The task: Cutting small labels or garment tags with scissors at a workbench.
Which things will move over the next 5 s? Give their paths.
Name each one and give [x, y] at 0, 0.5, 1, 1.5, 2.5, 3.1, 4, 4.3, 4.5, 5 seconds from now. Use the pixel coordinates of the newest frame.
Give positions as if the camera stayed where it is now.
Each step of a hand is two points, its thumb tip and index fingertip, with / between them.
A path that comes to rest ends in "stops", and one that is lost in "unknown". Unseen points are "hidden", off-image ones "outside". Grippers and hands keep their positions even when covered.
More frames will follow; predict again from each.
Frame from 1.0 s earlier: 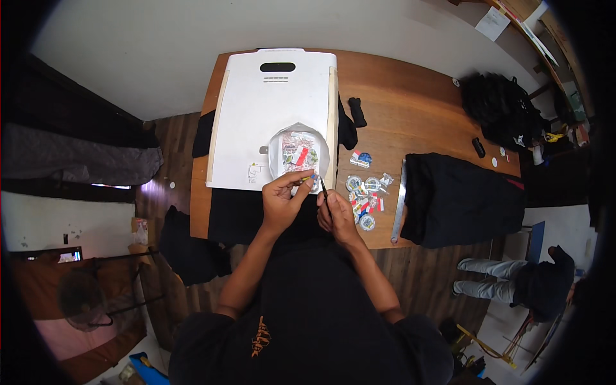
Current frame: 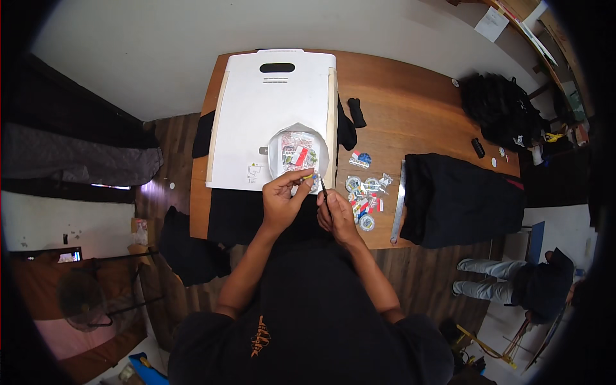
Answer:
black thread snips: [324, 192] [324, 192] [324, 192] [324, 192] hidden [327, 191] [343, 171] [329, 172] [327, 173] [309, 211]
small blue and yellow label: [312, 177] [312, 177] [312, 178] [312, 177] [312, 178] [311, 178] [275, 201] [277, 193] [273, 181] [270, 173]
left hand: [305, 179]/[306, 166] [305, 180]/[306, 167] [305, 180]/[306, 167] [306, 180]/[306, 167] [306, 181]/[308, 169] [305, 182]/[306, 169] [270, 202]/[268, 193] [269, 195]/[269, 186] [265, 185]/[264, 173] [258, 181]/[261, 167]

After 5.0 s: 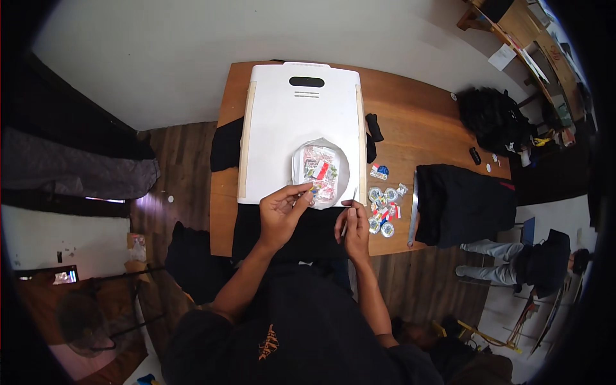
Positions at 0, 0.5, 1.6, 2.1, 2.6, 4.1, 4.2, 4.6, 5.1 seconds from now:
black thread snips: [346, 221] [327, 207] stops
right hand: [349, 205]/[340, 202] [327, 212]/[312, 211] [329, 211]/[312, 213] stops

